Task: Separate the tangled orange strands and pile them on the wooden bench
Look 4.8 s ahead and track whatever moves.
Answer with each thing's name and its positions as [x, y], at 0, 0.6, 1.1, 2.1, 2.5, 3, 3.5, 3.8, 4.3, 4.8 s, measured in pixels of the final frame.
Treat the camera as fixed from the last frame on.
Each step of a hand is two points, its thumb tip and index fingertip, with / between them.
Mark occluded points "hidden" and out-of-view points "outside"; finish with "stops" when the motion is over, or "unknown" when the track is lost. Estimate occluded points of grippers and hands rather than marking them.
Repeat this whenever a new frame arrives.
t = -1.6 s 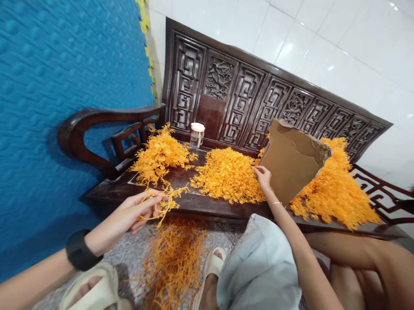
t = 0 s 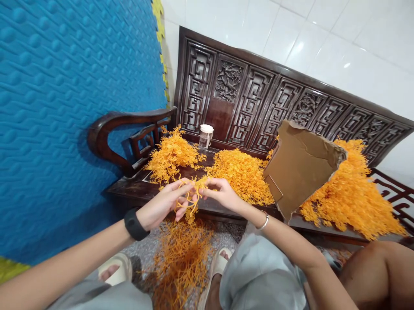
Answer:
branching orange plastic sprig: [193, 195] [189, 192] [189, 198] [145, 206] [159, 204] [172, 203] [182, 209] [183, 206] [188, 197] [186, 193]
left hand: [197, 185]/[194, 191] [194, 186]/[185, 199] [195, 189]/[188, 199] [152, 203]/[143, 217] [166, 202]/[151, 220] [178, 200]/[165, 217] [187, 196]/[170, 216] [193, 195]/[182, 211] [196, 196]/[188, 207] [190, 189]/[181, 205]
right hand: [198, 192]/[200, 194] [198, 200]/[204, 207] [192, 205]/[195, 206] [247, 184]/[245, 185] [247, 188]/[244, 186] [247, 191]/[244, 188] [213, 210]/[207, 198] [191, 205]/[192, 194] [192, 194]/[193, 198] [196, 191]/[198, 196]

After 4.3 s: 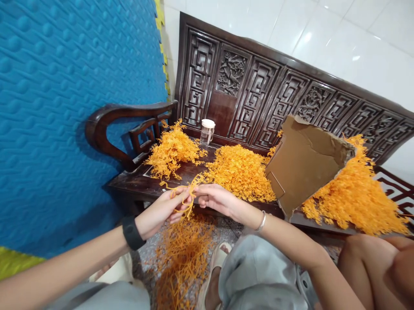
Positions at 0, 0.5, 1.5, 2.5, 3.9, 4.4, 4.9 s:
branching orange plastic sprig: [188, 193] [186, 189] [190, 228] hidden [189, 197] [183, 196] [171, 189]
left hand: [197, 192]/[188, 202] [190, 185]/[182, 200] [200, 216]/[184, 229] unknown
right hand: [193, 190]/[193, 193] [197, 187]/[199, 192] [220, 215]/[226, 218] [247, 163]/[245, 167] [253, 151]/[245, 150] [251, 142]/[243, 138] [206, 173]/[202, 169]

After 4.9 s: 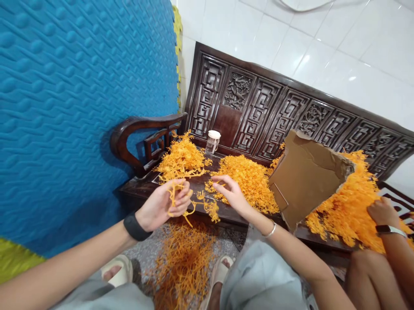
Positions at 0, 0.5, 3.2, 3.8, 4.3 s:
left hand: [186, 182]/[179, 197] [193, 180]/[182, 200] [195, 192]/[183, 194] [191, 194]/[179, 194] [192, 184]/[178, 198]
right hand: [215, 181]/[211, 177] [206, 202]/[207, 206] [259, 158]/[259, 158] [209, 195]/[205, 193] [209, 203]/[220, 203]

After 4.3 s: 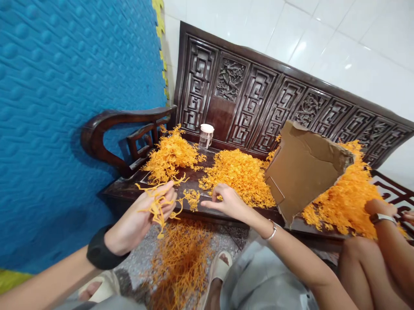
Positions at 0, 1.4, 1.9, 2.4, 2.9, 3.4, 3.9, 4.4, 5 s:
branching orange plastic sprig: [164, 201] [168, 219] [171, 216] [173, 213] [167, 215] [167, 215] [169, 215] [158, 219] [141, 224]
left hand: [177, 186]/[161, 204] [174, 207]/[176, 200] unknown
right hand: [201, 204]/[214, 203] [263, 161]/[259, 164] [259, 160]/[258, 159] [258, 160]/[257, 159] [261, 158]/[259, 159] [260, 157]/[258, 158] [260, 160]/[258, 161] [254, 160]/[252, 160] [204, 214]/[194, 204]

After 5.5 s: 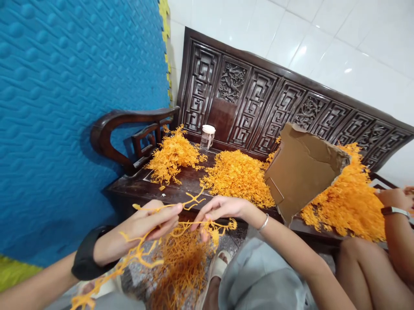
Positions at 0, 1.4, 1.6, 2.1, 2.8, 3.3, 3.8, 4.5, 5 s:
branching orange plastic sprig: [155, 232] [178, 233] [180, 231] [177, 228] [157, 198] [152, 199] [154, 199] [174, 193] [173, 193]
left hand: [182, 203]/[149, 238] [195, 210]/[172, 232] [198, 208]/[175, 231] [195, 205]/[173, 229] [174, 179]/[163, 203] [167, 178]/[155, 205] [170, 178]/[158, 206] [187, 180]/[182, 198] unknown
right hand: [207, 221]/[192, 235] [259, 159]/[259, 160] [258, 156]/[259, 158] [256, 156]/[255, 159] [222, 179]/[214, 185] [220, 194]/[219, 189] [224, 178]/[225, 176] [239, 156]/[240, 159] [259, 154]/[261, 156]

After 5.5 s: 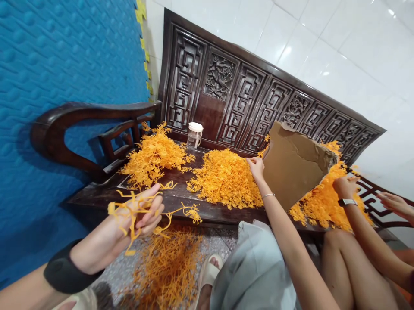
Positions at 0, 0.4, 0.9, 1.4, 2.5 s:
branching orange plastic sprig: [146, 211] [152, 208] [154, 206] [154, 206] [130, 217]
left hand: [161, 205]/[162, 205] [167, 205]/[171, 198] [169, 201]/[171, 198] [168, 199]/[168, 203] [153, 203]/[165, 184]
right hand: [247, 158]/[248, 161] [247, 159]/[247, 163] [245, 159]/[248, 161] [249, 160]/[250, 159] [231, 171]/[224, 171]

